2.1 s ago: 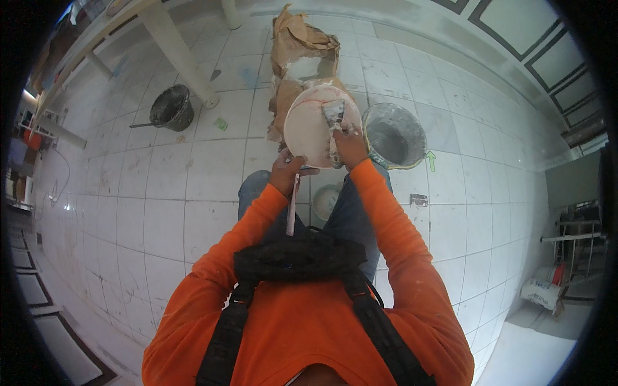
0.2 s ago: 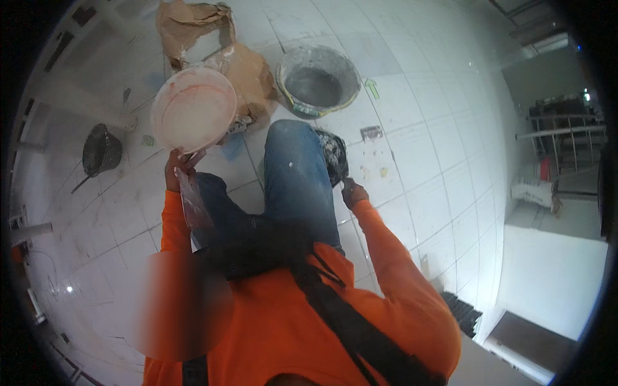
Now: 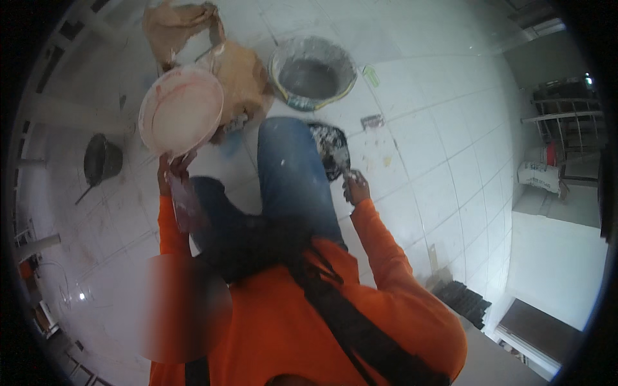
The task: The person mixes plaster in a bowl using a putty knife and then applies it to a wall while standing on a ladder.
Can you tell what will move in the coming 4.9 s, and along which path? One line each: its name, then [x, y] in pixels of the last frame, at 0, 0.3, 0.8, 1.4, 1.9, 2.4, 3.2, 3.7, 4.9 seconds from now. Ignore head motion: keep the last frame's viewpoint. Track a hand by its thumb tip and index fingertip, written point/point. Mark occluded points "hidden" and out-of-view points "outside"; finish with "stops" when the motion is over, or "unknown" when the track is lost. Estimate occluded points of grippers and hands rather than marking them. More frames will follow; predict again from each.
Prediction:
pink plastic mixing bowl: [181, 111] [189, 107] [185, 110] [187, 109] [182, 107] [146, 114] hidden hidden [592, 173]
plaster-coated metal putty knife: [347, 177] [341, 177] [357, 184] [350, 118] [361, 120] [375, 138] [119, 119] [368, 267] hidden
wide flat pink scraper: [183, 203] [188, 201] [183, 202] [193, 205] [190, 208] [157, 241] hidden hidden [587, 176]
left hand: [165, 149]/[177, 142] [170, 150]/[177, 140] [167, 151]/[173, 142] [165, 154]/[179, 144] [164, 161]/[175, 151] [129, 179]/[141, 159] unknown
right hand: [351, 176]/[350, 170] [349, 192]/[350, 184] [363, 193]/[356, 193] [356, 118]/[347, 119] [370, 122]/[362, 124] [381, 155]/[379, 144] [125, 150]/[149, 148] [357, 298]/[361, 288] [463, 330]/[463, 329]

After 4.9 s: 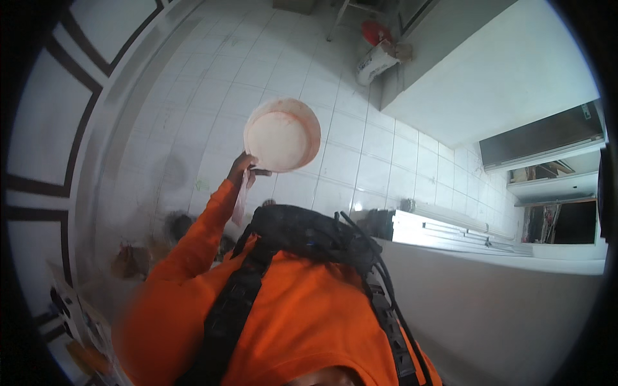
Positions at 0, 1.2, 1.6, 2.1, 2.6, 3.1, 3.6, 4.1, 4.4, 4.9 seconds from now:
pink plastic mixing bowl: [282, 135] [345, 9] [360, 8] [362, 10] [371, 10] [379, 18] [378, 27] [384, 32] [390, 29] [396, 23]
plaster-coated metal putty knife: hidden [392, 63] [389, 63] [385, 67] [381, 71] [377, 75] [390, 59] [402, 45] [399, 42] [401, 35]
wide flat pink scraper: [240, 201] [315, 15] [336, 0] outside outside [364, 5] [356, 17] [360, 27] [366, 24] [368, 14]
left hand: [254, 159]/[260, 151] [328, 7]/[329, 12] outside/[344, 3] outside/[352, 3] outside/[361, 4] [369, 5]/[368, 12] [369, 18]/[366, 24] [374, 27]/[372, 30] [380, 23]/[380, 27] [385, 16]/[385, 20]
right hand: [349, 260]/[352, 259] [396, 66]/[393, 70] [389, 63]/[389, 67] [372, 73]/[376, 79] [370, 76]/[374, 80] [376, 73]/[377, 77] [391, 60]/[389, 62] [404, 47]/[403, 47] [402, 47]/[402, 45] [406, 39]/[406, 39]

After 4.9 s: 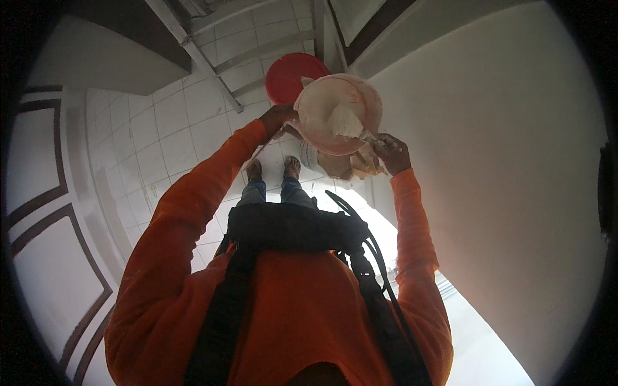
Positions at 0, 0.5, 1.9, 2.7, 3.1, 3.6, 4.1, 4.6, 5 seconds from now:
pink plastic mixing bowl: [337, 114] [333, 106] [296, 93] [285, 94] [278, 96] [275, 94] stops
plaster-coated metal putty knife: [360, 132] [362, 126] [356, 91] [324, 116] [322, 110] [313, 108] [304, 118] [310, 108] [299, 114]
wide flat pink scraper: [259, 150] hidden [247, 170] [241, 172] [246, 170] [248, 170] [255, 166] stops
left hand: [299, 116]/[305, 114] [292, 111]/[301, 112] [262, 118]/[269, 106] [252, 125]/[260, 111] [251, 127]/[258, 115] [249, 127]/[256, 114] [254, 125]/[259, 114] [250, 119]/[256, 109] [251, 125]/[257, 116]
right hand: [374, 147]/[374, 138] [375, 140]/[377, 129] [377, 118]/[384, 107] [338, 134]/[340, 110] [339, 125]/[336, 105] [327, 125]/[324, 100] [315, 127]/[307, 106] [314, 123]/[312, 100] [313, 127]/[314, 102]

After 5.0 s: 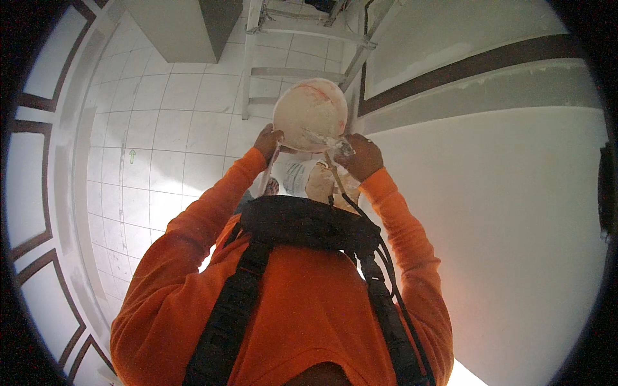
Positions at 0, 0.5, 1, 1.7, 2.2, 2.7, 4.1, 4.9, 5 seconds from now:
pink plastic mixing bowl: [310, 115] [311, 113] [312, 112] [314, 111] [312, 107] [313, 106] [319, 106] [298, 104] [294, 105]
plaster-coated metal putty knife: [329, 142] [324, 140] [348, 123] [350, 110] [349, 121] [356, 115] [353, 99] [330, 94] [324, 93]
wide flat pink scraper: [267, 172] [269, 171] [270, 170] [267, 171] [265, 171] hidden [264, 190] [322, 188] [319, 188]
left hand: [282, 134]/[286, 128] [284, 135]/[288, 129] [284, 132]/[286, 121] [285, 131]/[291, 124] [281, 124]/[287, 116] [280, 122]/[286, 115] [283, 121]/[290, 122] [270, 113]/[273, 111] [270, 115]/[271, 111]
right hand: [336, 156]/[344, 137] [337, 154]/[343, 136] [347, 137]/[352, 115] [350, 127]/[357, 107] [351, 137]/[361, 121] [365, 124]/[371, 115] [286, 198]/[283, 189] [321, 192]/[327, 190] [317, 188]/[322, 188]

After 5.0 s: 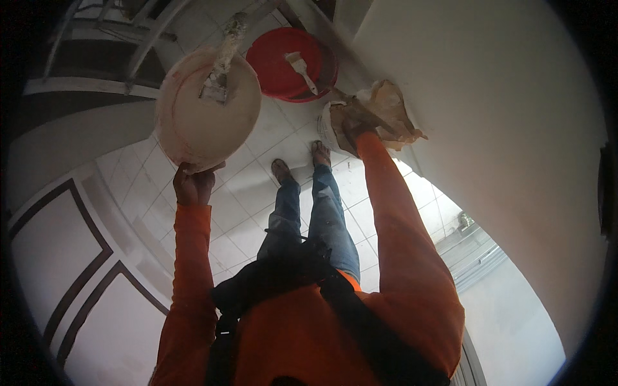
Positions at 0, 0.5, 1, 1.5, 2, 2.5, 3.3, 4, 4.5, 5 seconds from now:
pink plastic mixing bowl: [208, 109] [205, 115] [229, 111] [245, 106] [263, 102] [262, 94] [249, 101] [258, 109] [266, 106] [267, 101]
plaster-coated metal putty knife: [223, 62] [221, 67] [252, 68] [265, 72] [282, 73] [290, 60] [267, 68] [290, 71] [298, 70] [294, 67]
wide flat pink scraper: [352, 128] [346, 132] [353, 134] [363, 147] [360, 133] [325, 90] [359, 116] [320, 98] [314, 105] [293, 114]
left hand: [188, 154]/[197, 138] [191, 167]/[194, 147] [209, 159]/[217, 142] [224, 145]/[235, 133] [240, 133]/[254, 125] [238, 125]/[254, 112] [231, 140]/[241, 127] [231, 141]/[250, 128] [242, 142]/[253, 126] [244, 137]/[253, 121]
right hand: [350, 129]/[356, 123] [353, 125]/[358, 123] [364, 124]/[365, 124] [378, 144]/[374, 144] [384, 130]/[375, 124] [346, 87]/[343, 82] [383, 114]/[377, 115] [350, 97]/[346, 96] [339, 103]/[336, 97] [317, 119]/[309, 104]

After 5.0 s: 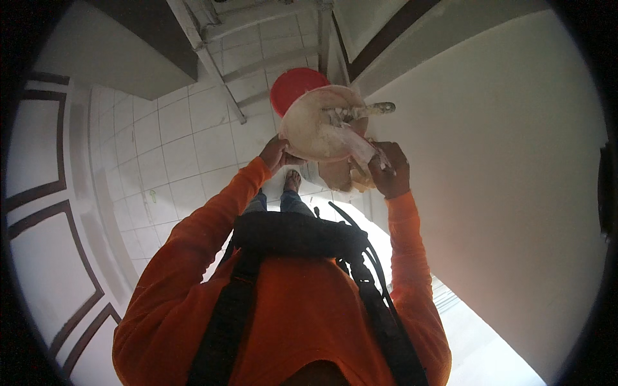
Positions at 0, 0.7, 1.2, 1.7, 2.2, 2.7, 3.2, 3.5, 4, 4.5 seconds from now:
pink plastic mixing bowl: [323, 124] [318, 115] [317, 114] [343, 104] [331, 98] [334, 83] [358, 79] [364, 81] [381, 112] [391, 120]
plaster-coated metal putty knife: [359, 111] [352, 102] [345, 98] [366, 91] [356, 83] [362, 67] [384, 68] [393, 77] [410, 122] [419, 133]
wide flat pink scraper: [357, 147] [377, 138] [373, 146] [401, 127] [382, 136] [386, 119] [398, 131] [384, 135] [361, 149] hidden
left hand: [291, 142]/[299, 133] [292, 138]/[298, 125] [295, 143]/[300, 132] [319, 125]/[325, 119] [302, 120]/[313, 114] [304, 104]/[316, 101] [329, 99]/[336, 98] [329, 91]/[337, 91] [352, 110]/[359, 112] [353, 81]/[347, 90]
right hand: [373, 158]/[373, 146] [389, 159]/[390, 150] [393, 159]/[394, 152] [406, 161]/[409, 154] [391, 165]/[393, 155] [395, 147]/[398, 137] [401, 148]/[406, 139] [391, 144]/[391, 139] [385, 148]/[376, 136] [383, 155]/[384, 145]

